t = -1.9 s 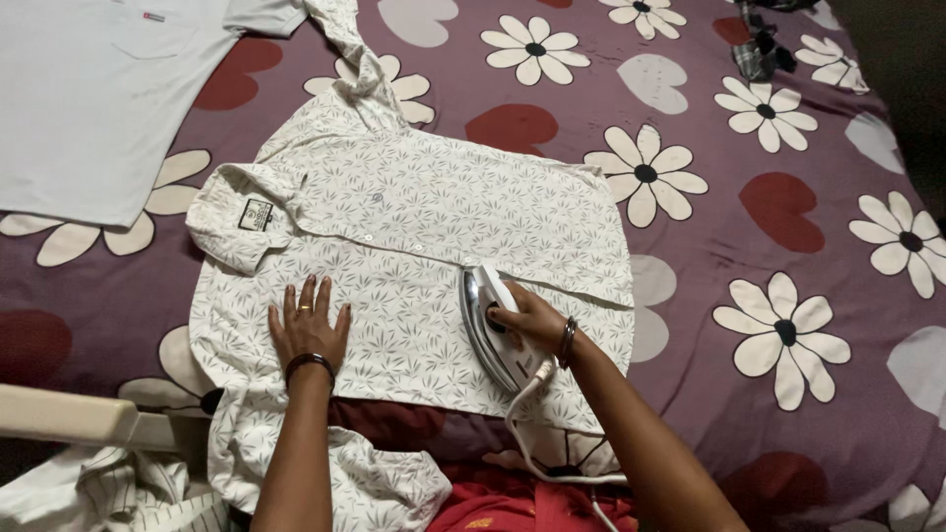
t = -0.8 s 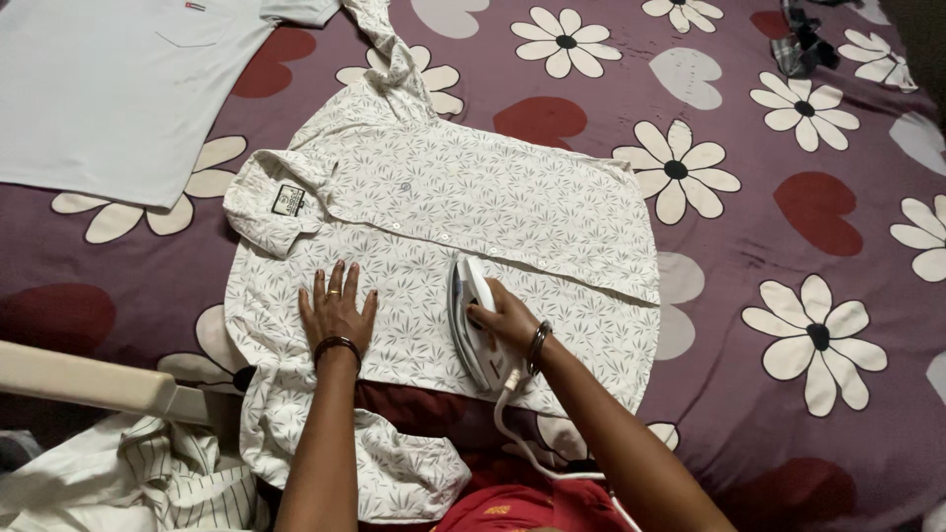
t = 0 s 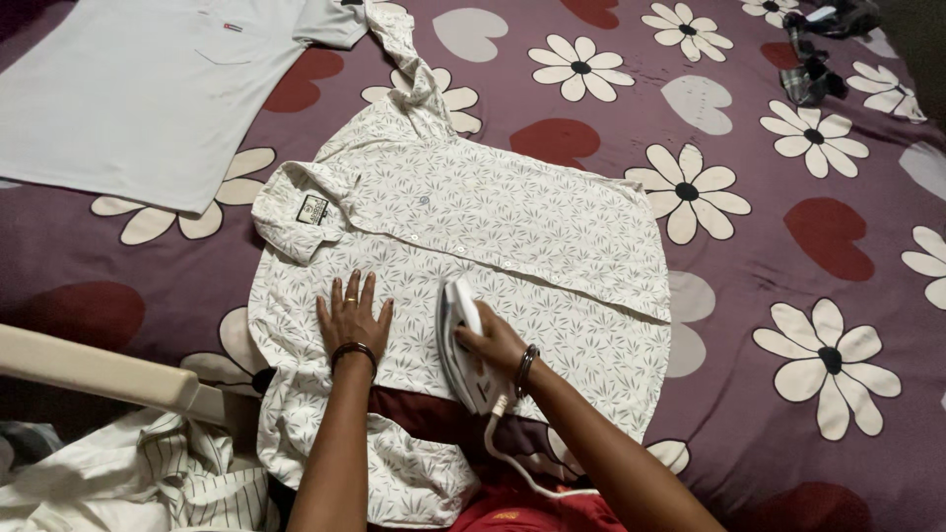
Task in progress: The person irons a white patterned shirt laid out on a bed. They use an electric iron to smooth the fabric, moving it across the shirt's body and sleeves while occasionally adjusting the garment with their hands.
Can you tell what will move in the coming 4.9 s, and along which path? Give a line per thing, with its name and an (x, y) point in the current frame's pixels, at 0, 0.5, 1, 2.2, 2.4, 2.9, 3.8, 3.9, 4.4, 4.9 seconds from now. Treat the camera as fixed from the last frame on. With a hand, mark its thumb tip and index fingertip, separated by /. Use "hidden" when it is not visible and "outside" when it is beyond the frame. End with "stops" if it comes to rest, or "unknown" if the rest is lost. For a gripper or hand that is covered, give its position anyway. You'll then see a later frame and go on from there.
white electric iron: (467, 344) (445, 352) (485, 302) (407, 266) (392, 258) (388, 277) (394, 327) (393, 339) (364, 339) (350, 331)
left hand: (390, 302)/(368, 272) (356, 300)/(328, 274) (340, 301)/(312, 274) (339, 300)/(312, 274) (339, 299)/(312, 273) (334, 299)/(308, 273) (303, 300)/(285, 277) (285, 302)/(267, 280) (251, 316)/(248, 289) (260, 314)/(249, 291)
right hand: (459, 332)/(466, 303) (438, 342)/(438, 310) (476, 287)/(476, 268) (397, 254)/(397, 234) (380, 248)/(378, 229) (378, 264)/(371, 233) (379, 320)/(375, 292) (383, 332)/(378, 304) (354, 332)/(348, 300) (340, 324)/(332, 300)

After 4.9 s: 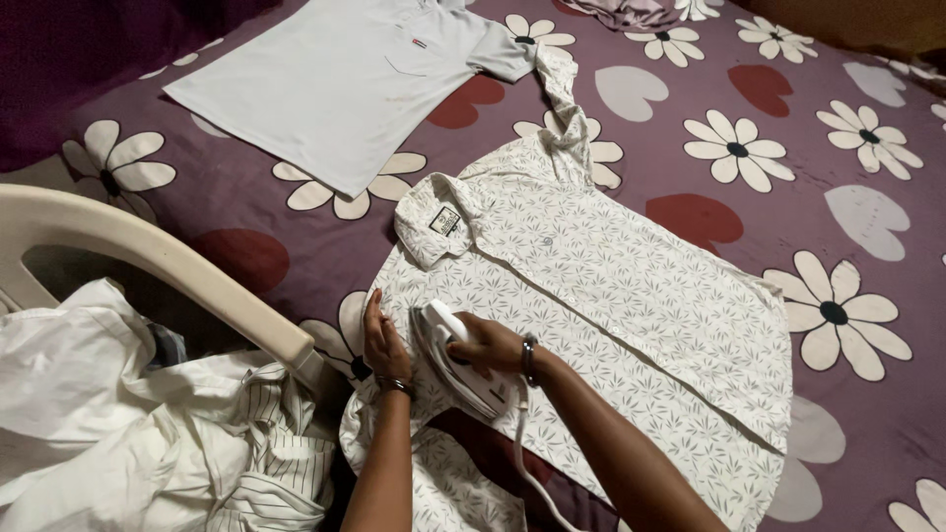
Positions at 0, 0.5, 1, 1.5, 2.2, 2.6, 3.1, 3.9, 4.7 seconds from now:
white electric iron: (457, 358) (473, 308) (450, 287) (442, 293) (426, 287) (416, 305) (411, 320) (414, 349) (475, 320)
left hand: (381, 316)/(376, 290) (391, 311)/(383, 289) (393, 313)/(384, 289) (390, 313)/(379, 289) (394, 317)/(373, 291) (384, 322)/(367, 294) (369, 322)/(360, 297) (346, 326)/(350, 301) (399, 280)/(407, 265)
right hand: (452, 349)/(447, 322) (466, 290)/(468, 271) (436, 268)/(438, 252) (430, 279)/(431, 260) (419, 274)/(419, 257) (408, 293)/(408, 279) (400, 309)/(403, 291) (403, 339)/(408, 303) (471, 294)/(479, 288)

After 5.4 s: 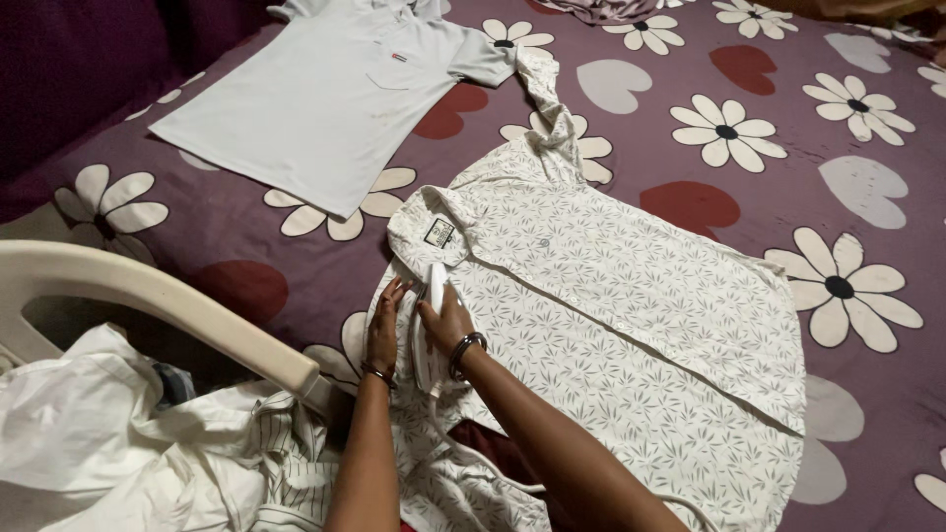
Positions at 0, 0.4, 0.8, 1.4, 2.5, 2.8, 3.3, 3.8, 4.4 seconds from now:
white electric iron: (435, 328) (460, 340) (486, 324) (502, 346) (556, 370) (570, 385) (600, 392) (620, 405) (641, 410)
left hand: (392, 301)/(397, 282) (409, 301)/(412, 281) (442, 320)/(440, 291) (460, 327)/(455, 295) (502, 345)/(494, 309) stops
right hand: (419, 303)/(442, 289) (457, 319)/(471, 301) (484, 297)/(492, 292) (497, 321)/(510, 315) (559, 346)/(573, 329) (574, 359)/(587, 341) (603, 364)/(606, 352) (627, 379)/(638, 362) (653, 384)/(657, 370)

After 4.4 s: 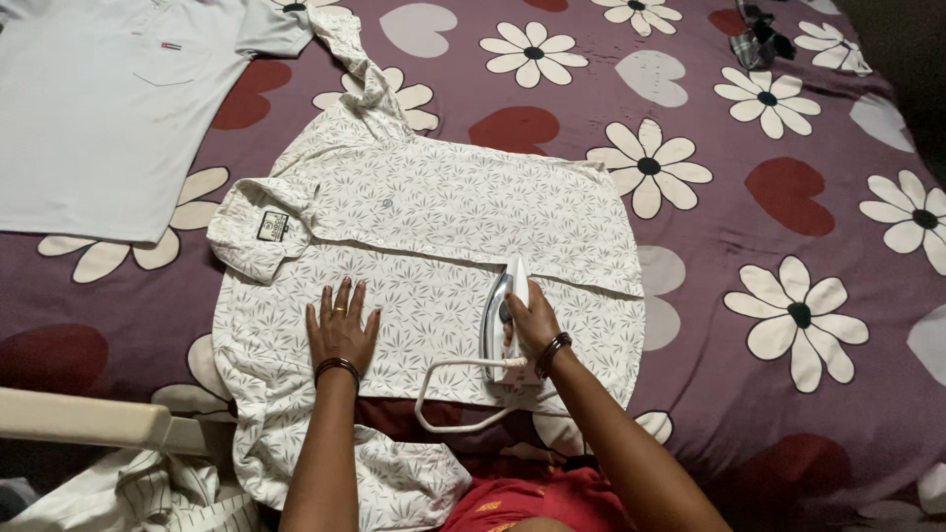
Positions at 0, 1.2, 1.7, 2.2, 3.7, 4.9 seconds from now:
white electric iron: (507, 322) (548, 327) (574, 336) (602, 341) (659, 332) (607, 237)
left hand: (377, 314)/(360, 282) (401, 311)/(381, 279) (421, 314)/(404, 281) (421, 314)/(404, 281) (422, 313)/(405, 281) (447, 264)/(438, 235)
right hand: (510, 296)/(513, 283) (549, 301)/(550, 289) (577, 310)/(575, 297) (608, 313)/(607, 300) (673, 316)/(670, 300) (611, 217)/(613, 209)

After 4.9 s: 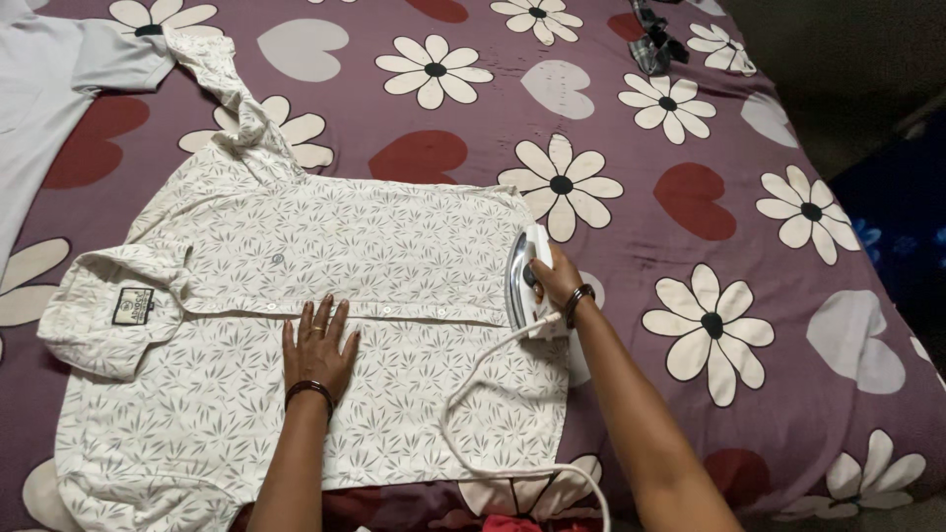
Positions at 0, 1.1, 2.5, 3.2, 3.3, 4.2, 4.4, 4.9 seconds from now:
white electric iron: (531, 282) (552, 283) (527, 232) (541, 255) (541, 267) (548, 303) (542, 295) (469, 300)
left hand: (357, 335)/(343, 301) (342, 336)/(334, 302) stops
right hand: (532, 263)/(533, 250) (556, 262)/(556, 255) (526, 208)/(531, 206) (539, 232)/(542, 230) (535, 238)/(539, 236) (551, 279)/(550, 274) (540, 269)/(540, 268) (468, 274)/(470, 267)

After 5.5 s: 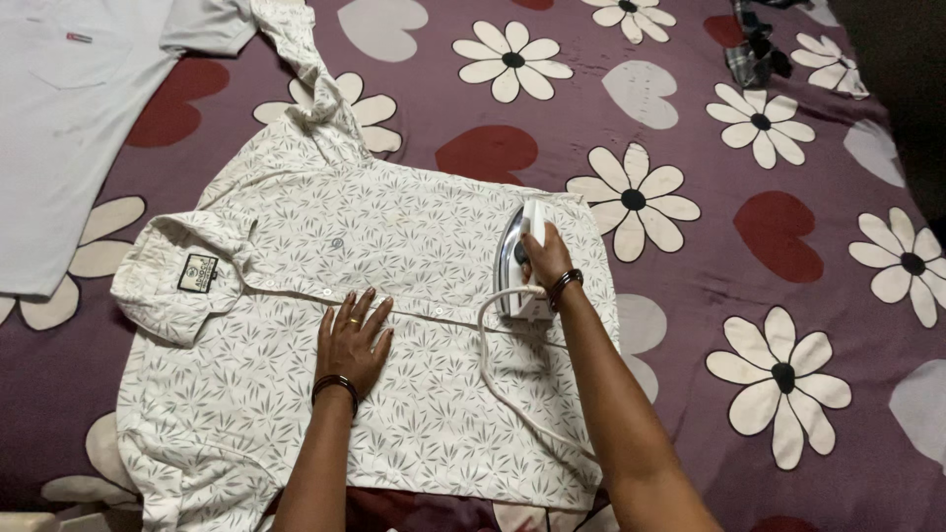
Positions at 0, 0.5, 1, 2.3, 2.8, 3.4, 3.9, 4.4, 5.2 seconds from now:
white electric iron: (522, 262) (528, 235) (549, 236) (507, 270) (474, 258) (487, 221) (495, 239) (483, 233) (452, 218)
left hand: (389, 332)/(389, 298) (390, 330)/(389, 296) (390, 331)/(389, 298) (389, 331)/(388, 296) (388, 332)/(387, 297) (362, 334)/(357, 296) stops
right hand: (525, 235)/(529, 233) (530, 206)/(535, 206) (552, 207)/(554, 210) (513, 237)/(516, 235) (474, 229)/(484, 224) (489, 190)/(495, 190) (497, 210)/(500, 209) (481, 200)/(484, 199) (445, 184)/(452, 188)

